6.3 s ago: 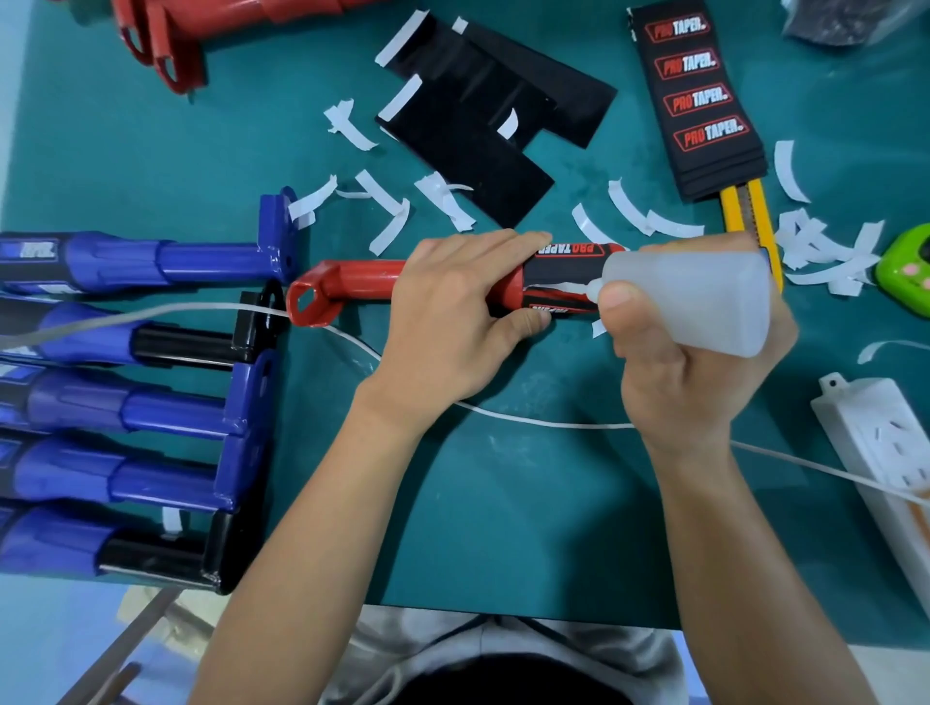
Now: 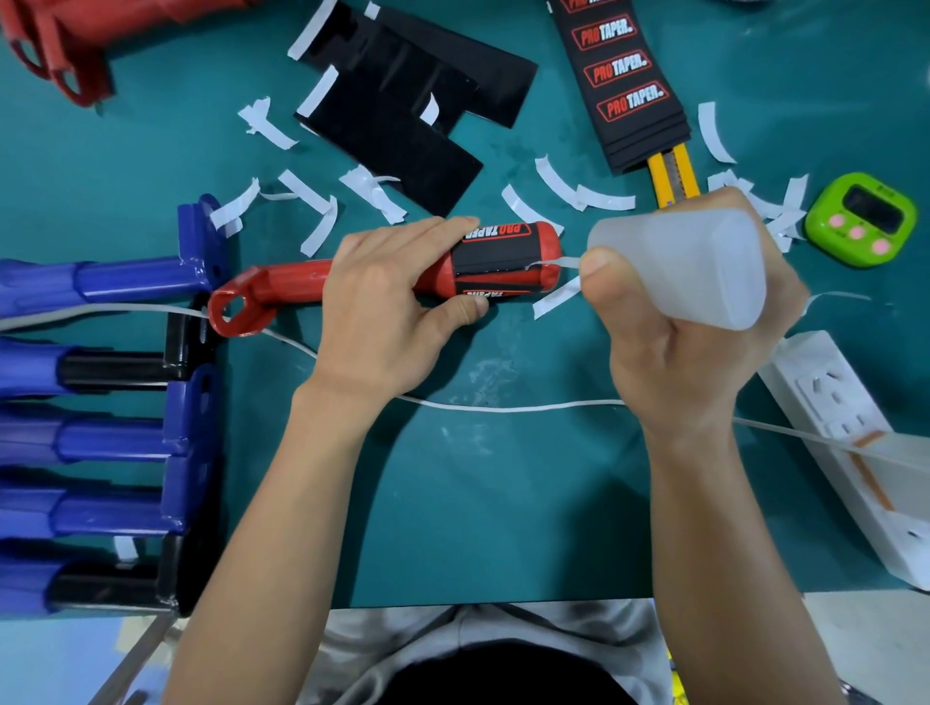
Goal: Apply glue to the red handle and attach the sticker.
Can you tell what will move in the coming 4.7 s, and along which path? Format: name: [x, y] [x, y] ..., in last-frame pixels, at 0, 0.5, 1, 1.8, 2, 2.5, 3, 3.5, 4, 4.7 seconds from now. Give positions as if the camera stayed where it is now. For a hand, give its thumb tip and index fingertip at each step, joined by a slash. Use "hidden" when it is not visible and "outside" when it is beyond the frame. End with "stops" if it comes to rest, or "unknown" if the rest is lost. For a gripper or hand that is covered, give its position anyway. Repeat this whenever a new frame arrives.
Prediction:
translucent white glue bottle: hidden hidden [788, 219] [637, 146] [610, 133] [553, 106] stops

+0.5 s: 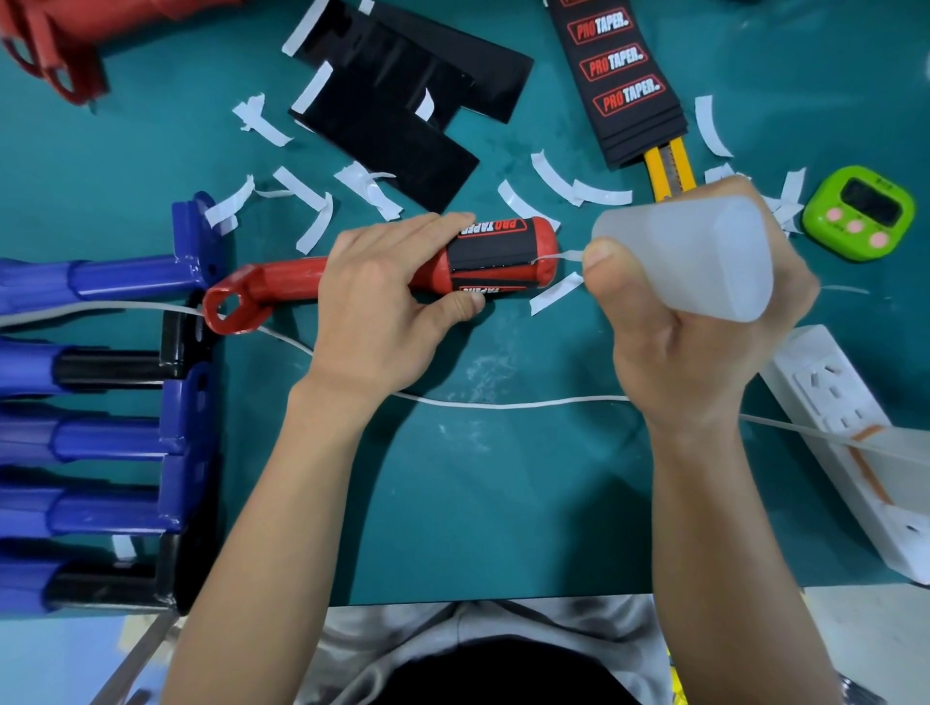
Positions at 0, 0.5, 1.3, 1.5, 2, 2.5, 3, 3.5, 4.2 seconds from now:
translucent white glue bottle: hidden [785, 210] [633, 139] [606, 126] [549, 99] stops

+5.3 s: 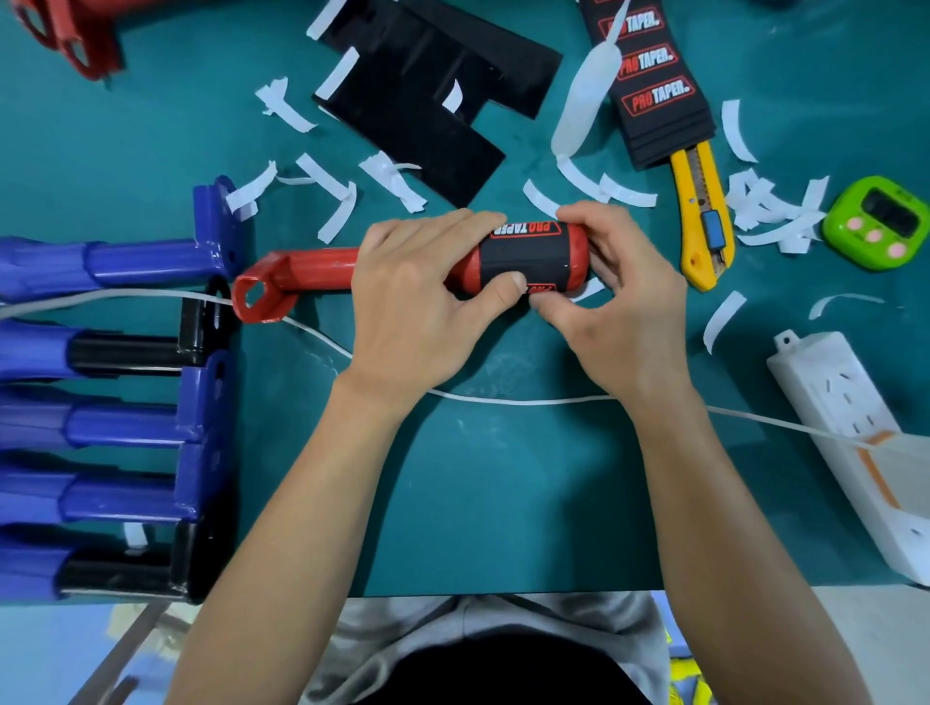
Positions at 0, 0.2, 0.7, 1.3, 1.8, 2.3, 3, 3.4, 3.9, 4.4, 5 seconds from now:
left hand: [517, 268]/[493, 220] [519, 268]/[495, 220] [517, 265]/[495, 222] [517, 269]/[495, 225] [518, 273]/[493, 225] [525, 279]/[498, 235] [530, 286]/[507, 234] [534, 287]/[509, 233] [531, 281]/[503, 231] [507, 302]/[497, 228] [505, 288]/[499, 227]
right hand: [534, 300]/[560, 219] [535, 298]/[558, 221] [532, 297]/[554, 219] [544, 286]/[567, 213] [550, 282]/[568, 214] [553, 282]/[571, 220] [552, 295]/[571, 231] [560, 291]/[565, 230] [547, 296]/[554, 236] [541, 296]/[554, 239] [527, 293]/[551, 238]

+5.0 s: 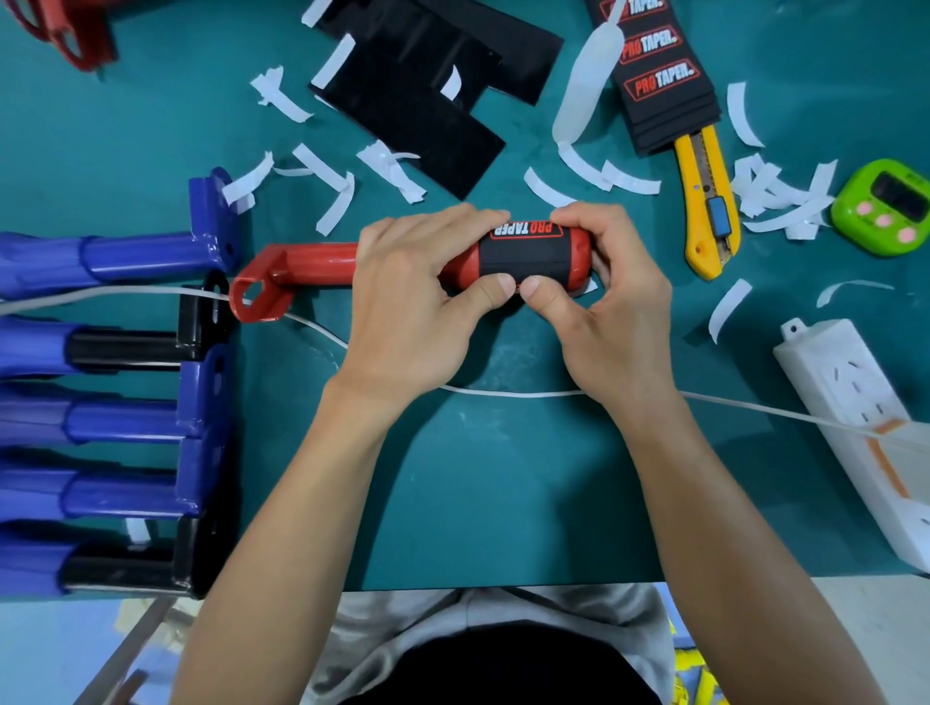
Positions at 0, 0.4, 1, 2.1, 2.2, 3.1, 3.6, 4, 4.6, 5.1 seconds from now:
left hand: [506, 277]/[500, 215] [502, 272]/[501, 213] [486, 271]/[498, 212] [496, 269]/[499, 217] [494, 275]/[498, 218] [486, 271]/[502, 212] [488, 250]/[496, 209] [488, 244]/[491, 210] [475, 239]/[489, 210] [482, 244]/[490, 202]
right hand: [529, 283]/[552, 226] [528, 285]/[552, 228] [530, 271]/[554, 223] [530, 266]/[552, 228] [532, 267]/[550, 228] [532, 267]/[550, 228] [546, 258]/[547, 221] [548, 258]/[548, 219] [582, 253]/[553, 210] [570, 258]/[548, 211]

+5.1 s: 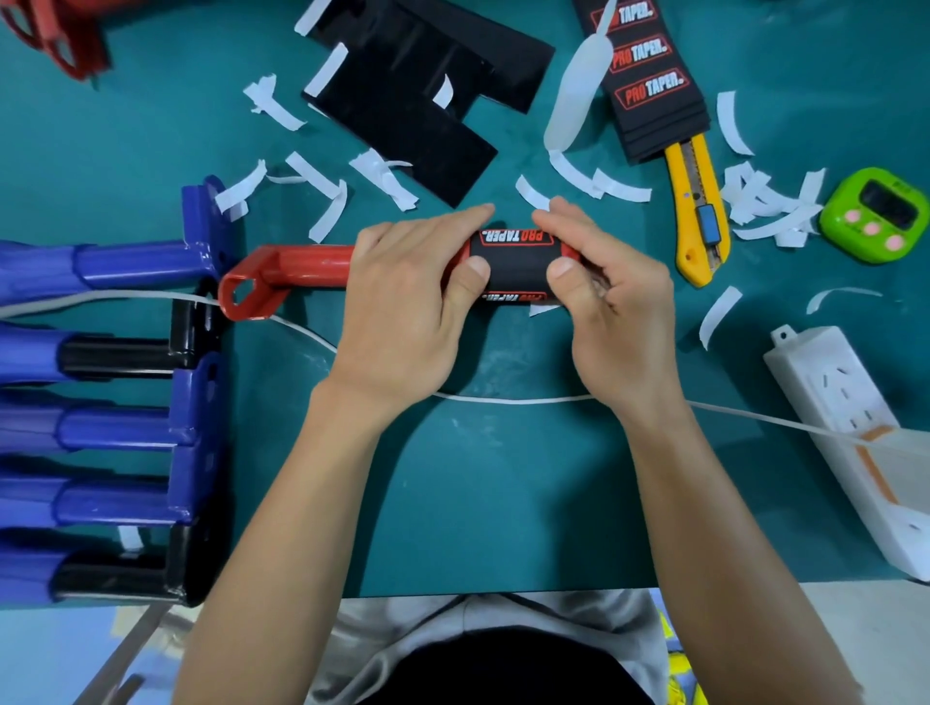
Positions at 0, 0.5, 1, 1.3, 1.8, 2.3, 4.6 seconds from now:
red handle with ProTaper sticker: [405, 266] [406, 268] [405, 265] [405, 264] [404, 266] [461, 259] [104, 105]
left hand: [473, 253]/[481, 211] [456, 251]/[478, 219] [453, 244]/[471, 206] [449, 243]/[467, 204] [477, 253]/[478, 203] [461, 281]/[454, 225] outside
right hand: [561, 266]/[539, 220] [555, 277]/[542, 214] [545, 265]/[538, 221] [490, 266]/[515, 233] [530, 285]/[528, 224] [622, 263]/[645, 185] [168, 163]/[165, 100]

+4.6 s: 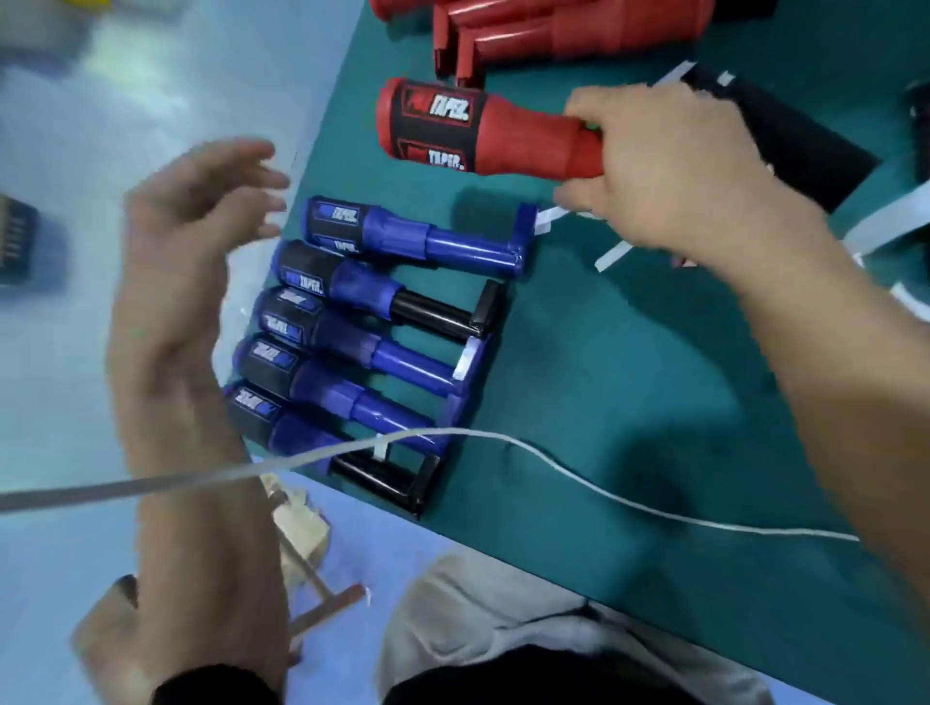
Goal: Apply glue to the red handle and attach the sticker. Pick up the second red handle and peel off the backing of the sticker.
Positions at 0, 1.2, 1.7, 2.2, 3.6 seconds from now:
red handle with ProTaper sticker: [545, 145] [446, 141] stops
plain red handle: [581, 31] [621, 12] [735, 340] [739, 320] [752, 331]
black sticker sheet with white backing strip: [756, 182] [756, 182] [756, 182] [756, 182] [702, 184]
left hand: [271, 210]/[283, 157] [472, 61]/outside [675, 349]/[688, 331] [540, 204]/[570, 169] [636, 282]/[658, 275]
right hand: [554, 191]/[576, 148] [659, 49]/outside [750, 373]/[756, 322] [759, 352]/[769, 298] [711, 221]/[732, 166]

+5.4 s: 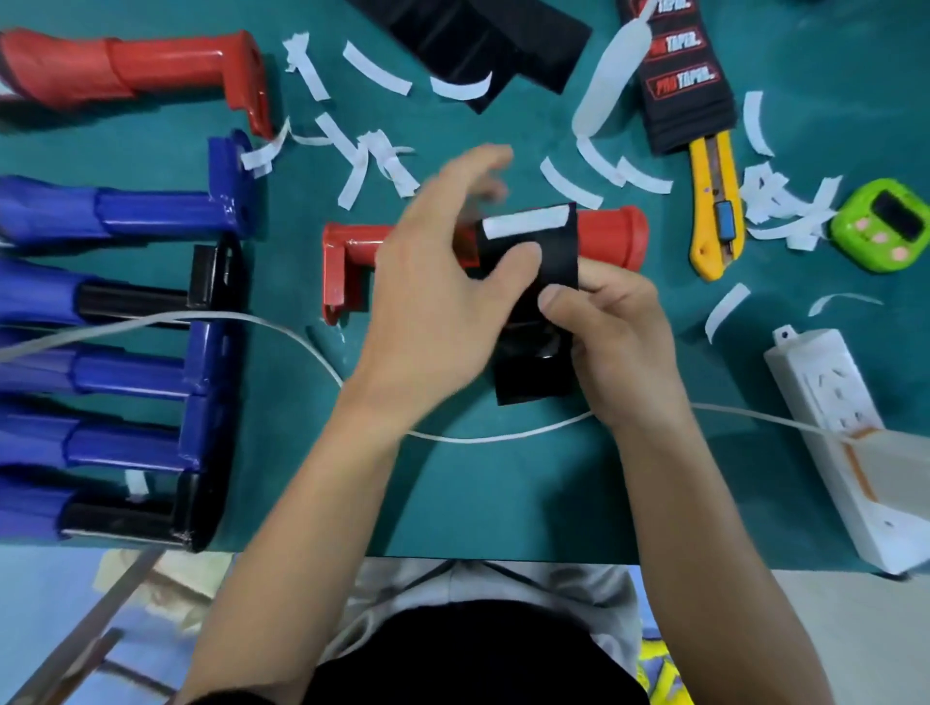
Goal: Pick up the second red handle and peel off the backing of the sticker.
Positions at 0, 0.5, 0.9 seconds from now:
black sticker sheet with white backing strip: [530, 298] [470, 143] [445, 80]

